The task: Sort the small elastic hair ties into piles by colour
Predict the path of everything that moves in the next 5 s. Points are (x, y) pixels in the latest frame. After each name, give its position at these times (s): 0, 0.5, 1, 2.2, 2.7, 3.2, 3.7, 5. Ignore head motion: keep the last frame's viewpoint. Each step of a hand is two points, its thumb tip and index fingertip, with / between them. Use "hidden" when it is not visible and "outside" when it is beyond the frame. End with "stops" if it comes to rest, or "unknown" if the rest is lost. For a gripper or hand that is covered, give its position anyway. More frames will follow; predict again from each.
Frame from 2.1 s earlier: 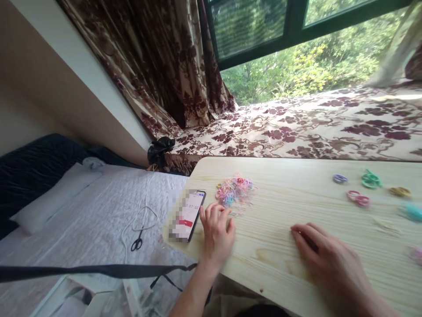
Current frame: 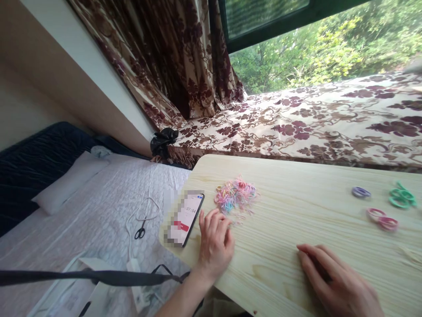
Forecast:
thin pink hair tie: hidden (236, 226) (236, 226) (236, 226) (236, 226) (236, 226) (236, 226) (285, 252)
left hand: (225, 229)/(232, 223) (224, 229)/(232, 226) (225, 228)/(230, 224) (224, 228)/(226, 226) (225, 230)/(226, 229) (225, 229)/(227, 232) (227, 229)/(233, 237) (272, 249)/(285, 258)
right hand: (302, 255)/(295, 247) (301, 260)/(295, 248) (300, 259)/(296, 250) (299, 255)/(296, 249) (299, 256)/(296, 249) (301, 255)/(296, 249) (299, 256)/(295, 250) (299, 256)/(289, 254)

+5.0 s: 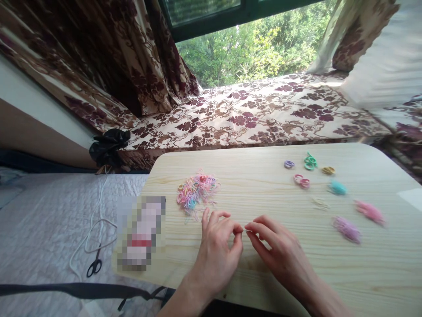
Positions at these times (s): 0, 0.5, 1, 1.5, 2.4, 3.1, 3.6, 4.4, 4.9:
thin pink hair tie: (243, 229) (286, 215) (353, 192) (348, 193) hidden hidden hidden hidden hidden
thin pink hair tie: hidden hidden hidden hidden hidden hidden hidden (198, 225) (209, 230)
left hand: (233, 230)/(243, 235) (227, 230)/(236, 224) (227, 231)/(236, 224) (227, 232)/(237, 224) (195, 225)/(200, 223) (199, 227)/(206, 223) (197, 227)/(199, 229) (194, 229)/(197, 233) (209, 229)/(212, 236)
right hand: (253, 229)/(246, 230) (291, 217)/(286, 218) (357, 189)/(354, 193) (352, 193)/(349, 194) (261, 215)/(257, 212) stops

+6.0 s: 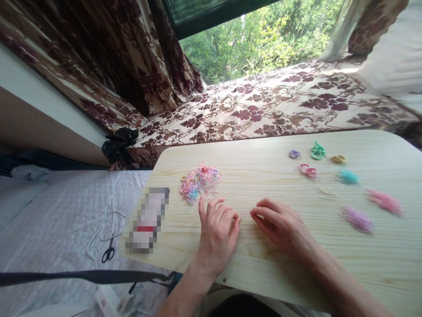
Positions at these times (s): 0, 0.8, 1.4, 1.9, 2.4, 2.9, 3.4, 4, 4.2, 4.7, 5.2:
thin pink hair tie: (251, 215) (323, 205) (401, 206) hidden hidden hidden hidden hidden hidden hidden hidden
left hand: (235, 215)/(239, 219) (231, 223)/(238, 219) (228, 218)/(233, 211) (215, 210)/(221, 206) (206, 211)/(211, 209) (205, 210)/(210, 205) (202, 216)/(208, 209) (210, 214)/(214, 214) (209, 213)/(214, 214) (210, 210)/(214, 214) (215, 213)/(221, 218)
right hand: (255, 214)/(251, 217) (330, 207)/(322, 208) (415, 203)/(404, 207) (330, 211)/(323, 209) (248, 214)/(245, 216) stops

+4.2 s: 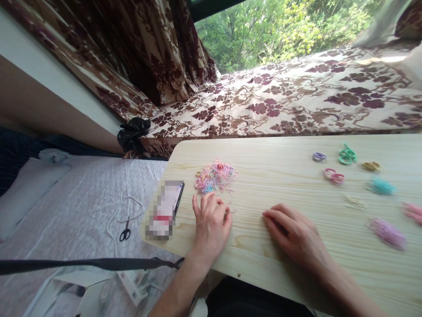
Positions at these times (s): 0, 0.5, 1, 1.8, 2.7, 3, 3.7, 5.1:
thin lilac hair tie: (233, 210) (233, 210) (235, 209) (285, 227) (409, 221) (409, 229) (410, 232) hidden
left hand: (225, 211)/(229, 213) (225, 208)/(230, 213) (231, 212)/(237, 217) (244, 216)/(253, 219) (235, 219)/(242, 215) (239, 220)/(246, 217) (235, 217)/(240, 215) (237, 215)/(241, 222)
right hand: (268, 217)/(264, 217) (268, 217)/(263, 217) (266, 217)/(260, 217) (286, 224)/(280, 230) (411, 219)/(394, 221) (411, 228)/(394, 228) (419, 234)/(402, 228) (293, 230)/(284, 232)

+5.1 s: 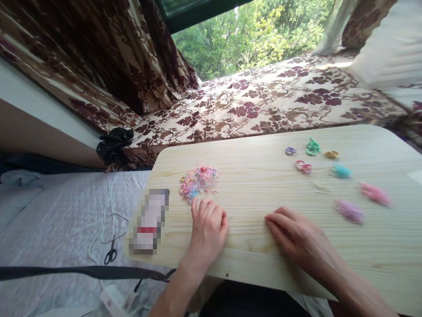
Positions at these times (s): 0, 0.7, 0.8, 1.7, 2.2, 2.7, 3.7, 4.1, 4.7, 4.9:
thin lilac hair tie: (226, 214) (264, 228) (281, 228) (354, 214) (365, 213) (353, 206) hidden hidden hidden hidden
left hand: (222, 214)/(226, 220) (254, 227)/(260, 235) (251, 225)/(256, 233) (241, 221)/(247, 222) (241, 223)/(247, 224) (241, 223)/(247, 223) (228, 220)/(233, 220) (209, 220)/(214, 219) (189, 224)/(195, 211) (193, 221)/(198, 210)
right hand: (272, 220)/(265, 223) (275, 228)/(269, 234) (288, 228)/(282, 234) (357, 210)/(355, 204) (374, 215)/(367, 212) (369, 202)/(348, 190) (389, 223)/(365, 214) (340, 216)/(324, 203) (275, 216)/(268, 209) (275, 216)/(268, 209)

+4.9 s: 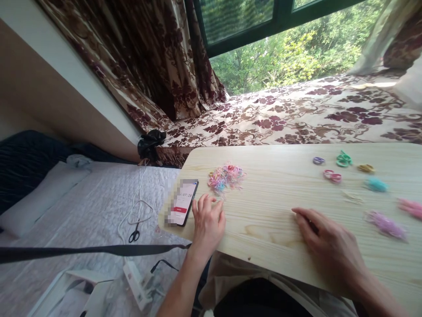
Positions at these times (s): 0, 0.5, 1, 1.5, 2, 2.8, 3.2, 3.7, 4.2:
thin pinkish-purple hair tie: hidden hidden (227, 199) (228, 200) (268, 211) (311, 223) (361, 228) (353, 229) (393, 230)
left hand: (220, 210)/(225, 201) (226, 212)/(229, 204) (227, 207)/(227, 209) (228, 208)/(231, 212) (264, 214)/(270, 221) (291, 218)/(298, 227) (277, 216)/(283, 218) stops
right hand: (300, 215)/(293, 211) (300, 216)/(294, 211) (300, 221)/(294, 212) (303, 214)/(295, 211) (303, 218)/(291, 215) (321, 223)/(312, 228) (369, 230)/(360, 230) (371, 237)/(360, 235) (406, 234)/(396, 236)

